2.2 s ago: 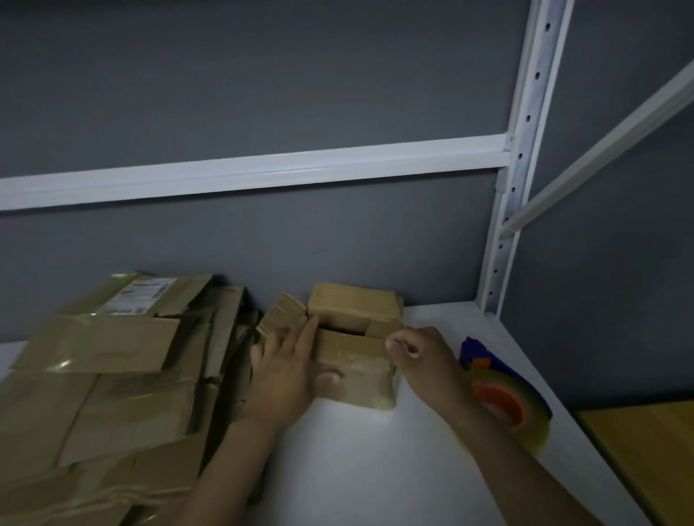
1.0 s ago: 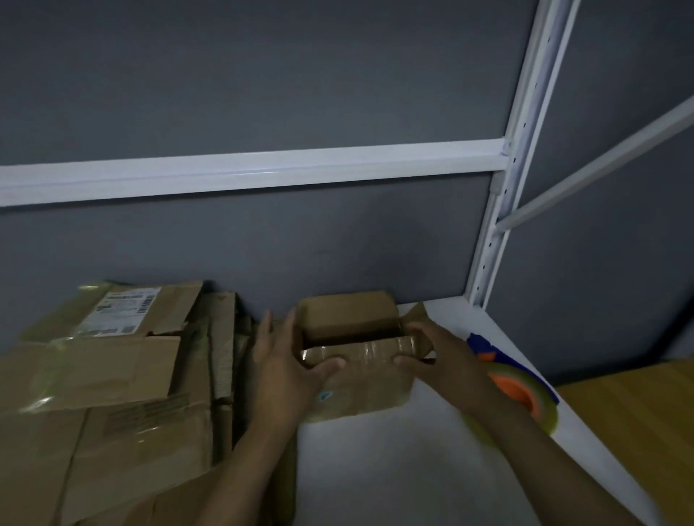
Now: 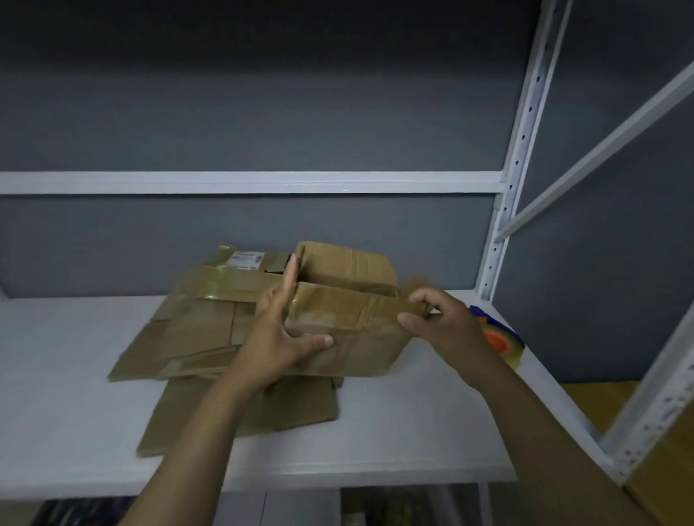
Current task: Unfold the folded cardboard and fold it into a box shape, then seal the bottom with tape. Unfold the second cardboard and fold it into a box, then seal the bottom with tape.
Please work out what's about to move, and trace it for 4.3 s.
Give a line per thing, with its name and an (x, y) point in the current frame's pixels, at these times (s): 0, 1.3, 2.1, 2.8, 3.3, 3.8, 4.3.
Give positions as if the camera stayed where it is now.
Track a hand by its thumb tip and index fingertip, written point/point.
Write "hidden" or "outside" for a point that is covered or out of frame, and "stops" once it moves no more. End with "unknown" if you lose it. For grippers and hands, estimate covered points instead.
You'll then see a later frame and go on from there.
small plain cardboard box: (347, 314) outside outside outside outside outside hidden
small cardboard box with white shipping label: (233, 275) (233, 275) (233, 275) (233, 275) (233, 275) (243, 274) (278, 234)
left hand: (335, 337)/(292, 252) outside outside outside (116, 301)/(126, 278) (199, 274)/(194, 275) (248, 233)/(240, 201)
right hand: (397, 317)/(405, 316) outside (11, 292)/(30, 285) (10, 307)/(35, 292) (145, 293)/(170, 277) (223, 299)/(231, 270) (278, 230)/(280, 237)

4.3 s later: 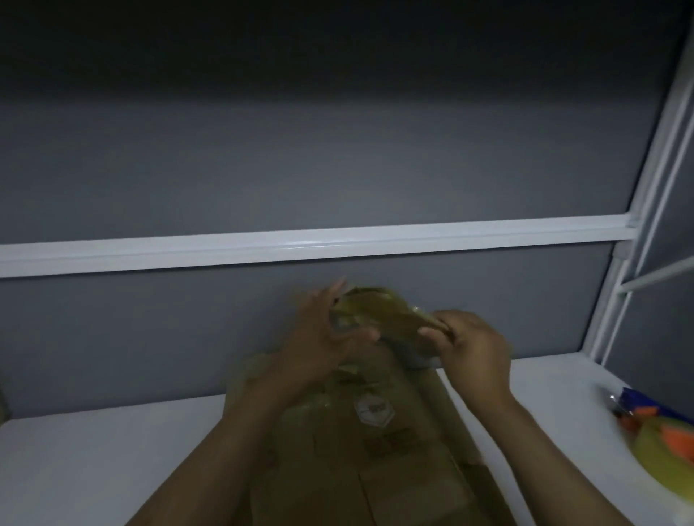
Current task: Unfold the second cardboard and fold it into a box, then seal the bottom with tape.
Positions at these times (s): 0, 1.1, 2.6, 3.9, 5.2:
small cardboard box with white shipping label: (385, 317) (569, 412) (577, 414) (559, 422) (546, 418)
blue and orange tape dispenser: (661, 439) (661, 439) (661, 439) (679, 446) (639, 358)
left hand: (381, 334)/(348, 279) (571, 382)/(580, 407) (581, 393)/(549, 358) (592, 416)/(561, 368) (589, 323)/(604, 330)
right hand: (422, 325)/(424, 333) (581, 365)/(567, 348) (607, 378)/(593, 346) (682, 430)/outside (639, 356)/(624, 307)

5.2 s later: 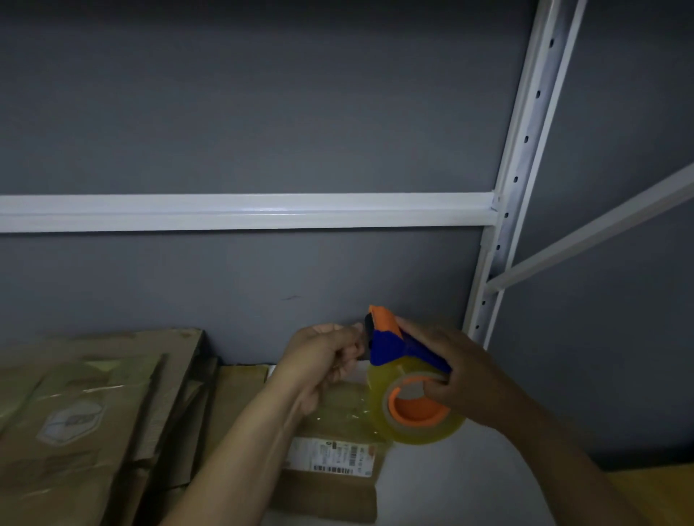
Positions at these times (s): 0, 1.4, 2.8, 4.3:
small cardboard box with white shipping label: (334, 439) (334, 439) (340, 438) (315, 440)
blue and orange tape dispenser: (410, 382) (354, 383) (357, 389) (407, 400)
left hand: (361, 331)/(356, 344) (281, 392)/(264, 392) (328, 448)/(298, 378) (324, 442)/(321, 377)
right hand: (419, 379)/(395, 315) (350, 367)/(305, 327) (321, 381)/(313, 360) (377, 389)/(360, 364)

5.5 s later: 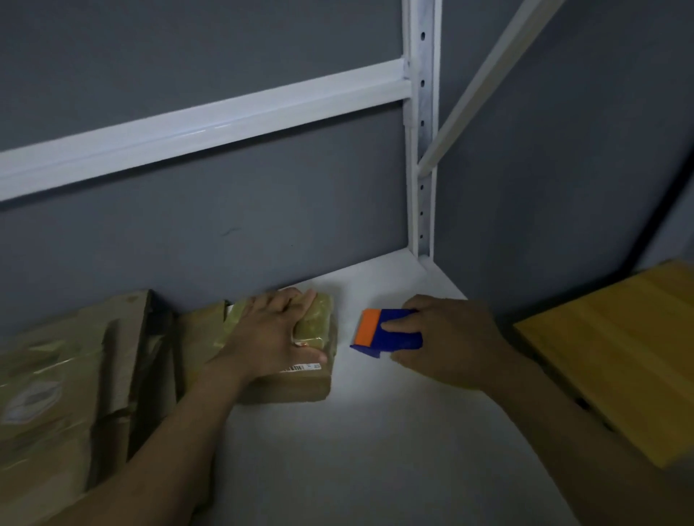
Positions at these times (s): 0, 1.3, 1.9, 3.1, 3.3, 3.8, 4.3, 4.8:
small cardboard box with white shipping label: (287, 347) (291, 361) (283, 361) (283, 336) (283, 326) (288, 319) stops
blue and orange tape dispenser: (399, 336) (434, 356) (434, 356) (434, 356) (428, 354) (395, 303) (378, 302) (377, 302)
left hand: (328, 356)/(312, 286) (318, 368)/(311, 286) (317, 370)/(311, 290) (289, 355)/(282, 308) (290, 343)/(284, 301) (389, 326)/(370, 309) (287, 264)/(335, 274) (279, 298)/(281, 310)
right hand: (387, 352)/(380, 316) (332, 301)/(331, 316) (333, 346)/(332, 358) (315, 288)/(324, 271) (403, 334)/(408, 300) (402, 296)/(421, 285) (379, 305)/(374, 243) (381, 309)/(360, 259)

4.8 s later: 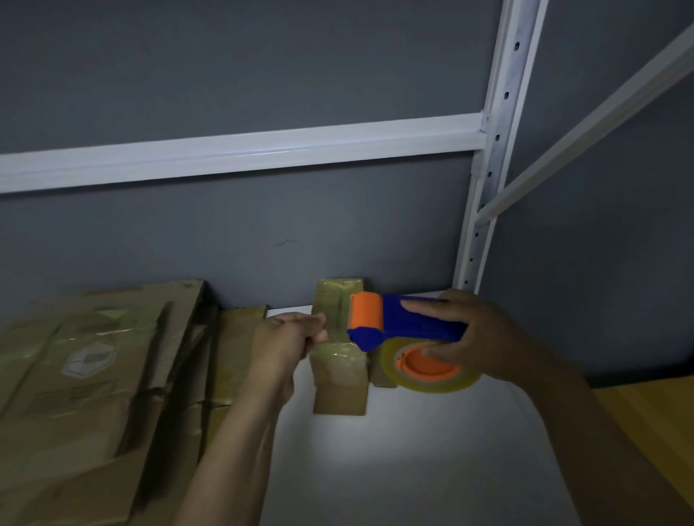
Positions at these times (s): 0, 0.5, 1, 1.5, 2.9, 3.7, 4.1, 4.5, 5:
small cardboard box with white shipping label: (339, 345) (339, 345) (339, 345) (310, 333) (321, 342) (313, 332) (312, 336) (304, 340) (301, 339)
blue and orange tape dispenser: (415, 342) (405, 347) (394, 348) (384, 348) (441, 395) stops
left hand: (321, 317)/(322, 329) (293, 345)/(295, 357) (280, 343)/(282, 347) (332, 374)/(314, 310) (324, 323)/(320, 300) (321, 319)/(325, 300) (318, 318)/(320, 312) (284, 360)/(304, 324) (304, 346)/(303, 323)
right hand: (419, 351)/(408, 297) (399, 353)/(384, 300) (390, 361)/(379, 306) (382, 356)/(368, 306) (418, 370)/(429, 374) (341, 321)/(340, 331) (339, 332)/(335, 314) (335, 352)/(321, 322) (326, 345)/(319, 330)

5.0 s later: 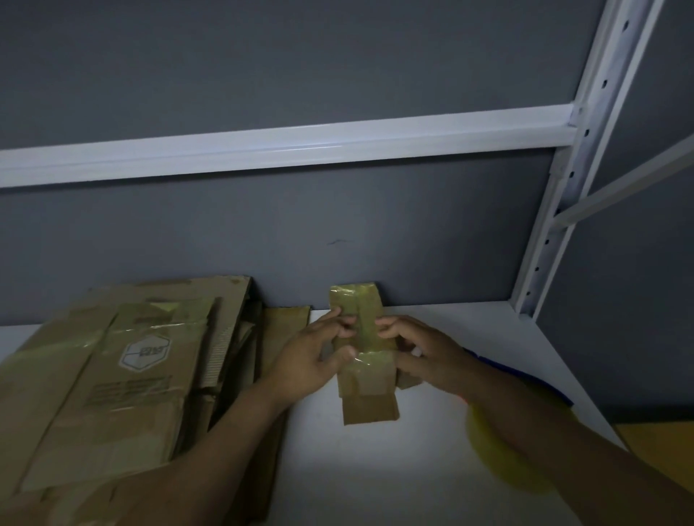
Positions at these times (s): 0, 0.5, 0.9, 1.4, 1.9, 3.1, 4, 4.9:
small cardboard box with white shipping label: (363, 349) (363, 348) (363, 366) (372, 344) (391, 342) (413, 359) (413, 359) (384, 329)
blue and orange tape dispenser: (515, 428) (515, 428) (515, 428) (515, 428) (520, 421) (499, 364) (513, 353) (451, 370)
left hand: (363, 356)/(357, 330) (349, 366)/(356, 330) (353, 308)/(338, 285) (369, 359)/(344, 320) (392, 367)/(382, 337) (396, 279)/(410, 313) (347, 332)/(349, 350) (395, 407)/(377, 317)
right hand: (383, 356)/(375, 338) (391, 356)/(371, 337) (393, 356)/(377, 343) (404, 343)/(400, 329) (512, 394)/(507, 364) (468, 356)/(468, 292) (491, 361)/(474, 304) (430, 372)/(416, 316)

